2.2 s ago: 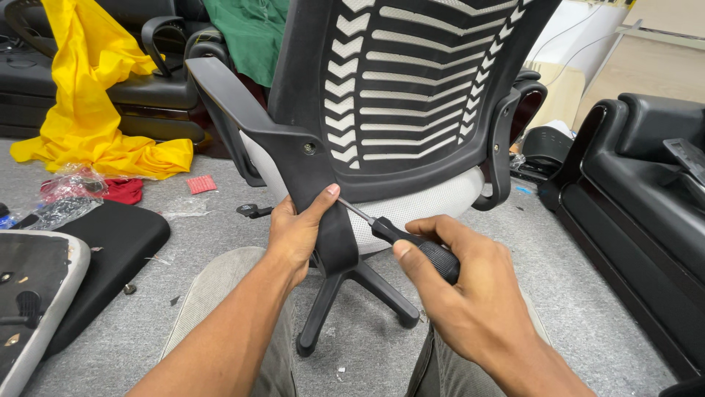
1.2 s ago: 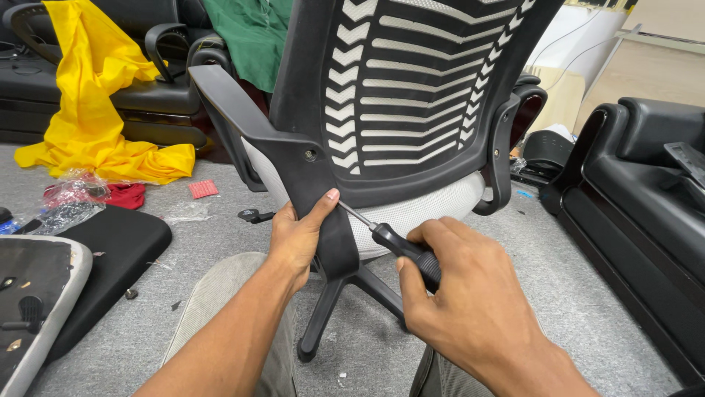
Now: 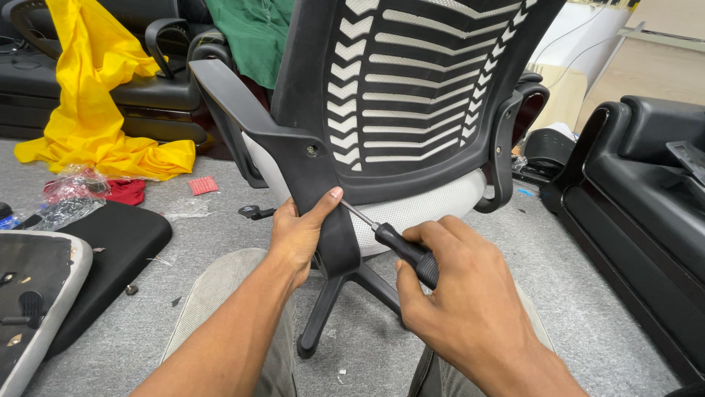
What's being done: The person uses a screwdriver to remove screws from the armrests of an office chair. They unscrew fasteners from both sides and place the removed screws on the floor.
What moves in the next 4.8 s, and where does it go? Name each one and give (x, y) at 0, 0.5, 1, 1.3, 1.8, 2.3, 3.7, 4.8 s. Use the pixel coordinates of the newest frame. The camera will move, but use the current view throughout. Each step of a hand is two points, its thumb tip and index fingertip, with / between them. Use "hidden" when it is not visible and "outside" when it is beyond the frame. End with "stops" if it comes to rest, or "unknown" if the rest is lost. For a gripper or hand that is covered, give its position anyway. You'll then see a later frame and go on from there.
right hand: (404, 269)/(411, 246) (408, 275)/(420, 244) (379, 275)/(395, 223) (396, 273)/(396, 238) (398, 268)/(405, 261) (388, 275)/(401, 230) (406, 281)/(403, 250) (415, 276)/(397, 258)

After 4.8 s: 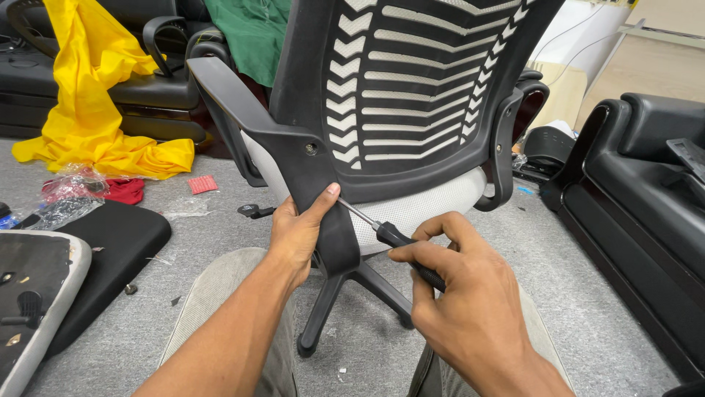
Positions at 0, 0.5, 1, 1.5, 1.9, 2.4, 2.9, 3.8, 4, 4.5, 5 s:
black-handled screwdriver: (393, 237) (388, 234) (392, 244) (394, 244) (393, 241) (383, 237) (392, 246) (383, 243) (382, 240) (394, 239) (422, 224)
left hand: (336, 189)/(329, 188) (314, 177)/(323, 185) (324, 185)/(322, 189) (327, 184)/(316, 195) (327, 192)/(315, 194) (322, 192)/(317, 194) (290, 151)/(281, 159) (297, 124)/(264, 90) (299, 117)/(268, 102) (302, 117)/(285, 115) (285, 126)/(191, 143)
right hand: (415, 274)/(397, 256) (414, 275)/(391, 253) (398, 272)/(406, 248) (421, 248)/(401, 253) (425, 251)/(406, 264) (400, 266)/(392, 232) (415, 250)/(397, 258) (400, 261)/(402, 260) (391, 254)/(394, 250) (412, 259)/(418, 258) (438, 239)/(441, 246)

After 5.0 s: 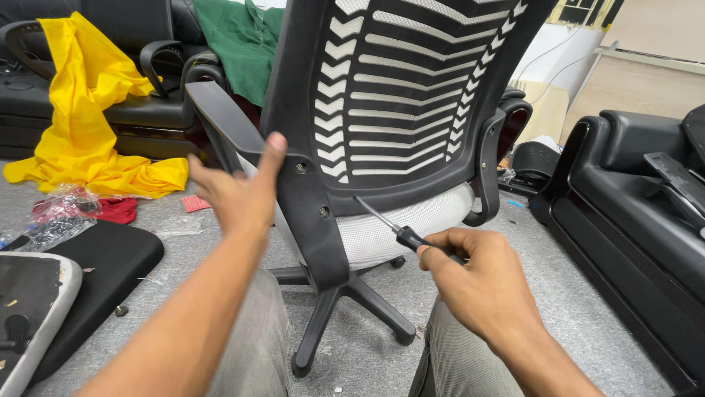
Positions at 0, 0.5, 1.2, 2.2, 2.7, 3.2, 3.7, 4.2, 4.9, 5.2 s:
black-handled screwdriver: (410, 237) (435, 234) (451, 234) (483, 224) (507, 227) (521, 222) (523, 218) (514, 217) (521, 209) (520, 207)
black and white mesh office chair: (376, 168) (378, 169) (364, 172) (362, 169) (345, 162) (345, 161) (339, 170) stops
left hand: (279, 144)/(188, 161) (327, 200)/(302, 190) (261, 178)/(251, 181) (352, 198)/(320, 158) (404, 221)/(384, 180) (438, 227)/(426, 181) (451, 225)/(432, 194) (472, 215)/(426, 193) (477, 217)/(429, 186) (476, 217)/(428, 187)
right hand: (425, 251)/(428, 258) (450, 245)/(442, 255) (465, 245)/(456, 252) (487, 246)/(482, 241) (508, 246)/(501, 244) (534, 235)/(516, 236) (536, 235)/(514, 238) (526, 234)/(507, 235) (535, 218)/(523, 223) (537, 206)/(525, 212)

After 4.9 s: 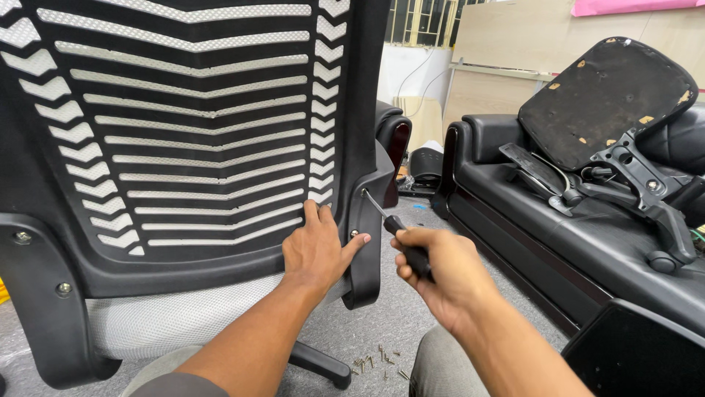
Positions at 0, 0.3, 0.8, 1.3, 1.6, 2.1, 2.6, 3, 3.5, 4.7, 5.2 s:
black-handled screwdriver: (394, 226) (395, 223) (384, 222) (403, 222) (391, 217) (392, 217) (403, 216) (391, 217) stops
right hand: (405, 232)/(400, 238) (407, 220)/(401, 227) (393, 246)/(390, 259) (415, 220)/(405, 227) (395, 225)/(387, 232) (412, 229)/(407, 241) (416, 208)/(406, 217) (405, 238)/(400, 244) (400, 225)/(395, 214) (393, 229)/(400, 213) (401, 238)/(400, 212)

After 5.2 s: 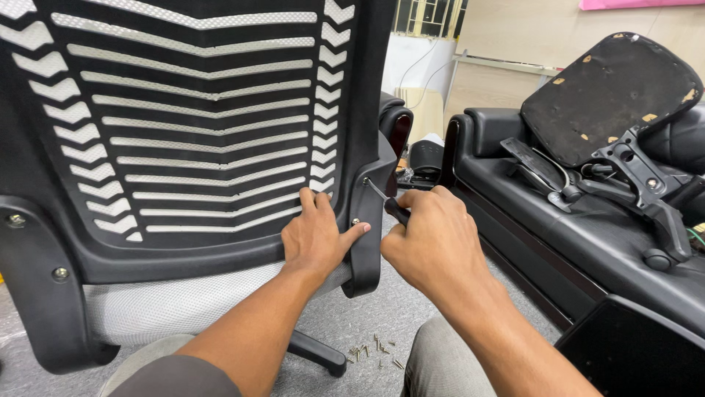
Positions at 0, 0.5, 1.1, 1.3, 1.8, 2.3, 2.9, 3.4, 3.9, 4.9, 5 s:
right hand: (407, 228)/(406, 202) (401, 225)/(416, 228) (387, 226)/(414, 208) (403, 224)/(418, 226) (378, 230)/(404, 206) (404, 236)/(407, 209) (402, 231)/(396, 203) (396, 216)/(407, 202) (402, 215)/(411, 195) (397, 220)/(412, 193) (400, 223)/(410, 202)

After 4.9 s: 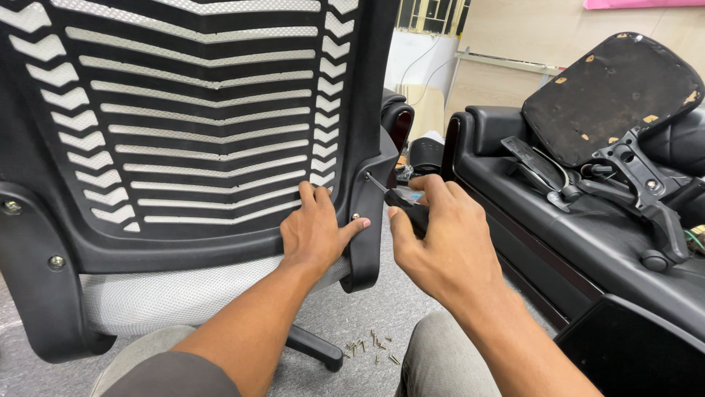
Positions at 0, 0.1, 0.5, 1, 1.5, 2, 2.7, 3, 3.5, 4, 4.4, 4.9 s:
black and white mesh office chair: (206, 203) (205, 202) (207, 203) (206, 203) (205, 203) (206, 202) (215, 203) stops
right hand: (399, 214)/(414, 187) (402, 217)/(413, 197) (393, 219)/(404, 192) (415, 223)/(398, 191) (402, 223)/(405, 187) (394, 209)/(414, 187) (403, 213)/(407, 187) (379, 221)/(386, 194) (390, 230)/(385, 187) (404, 239)/(384, 210) (395, 216)/(407, 199) (394, 215)/(412, 199)

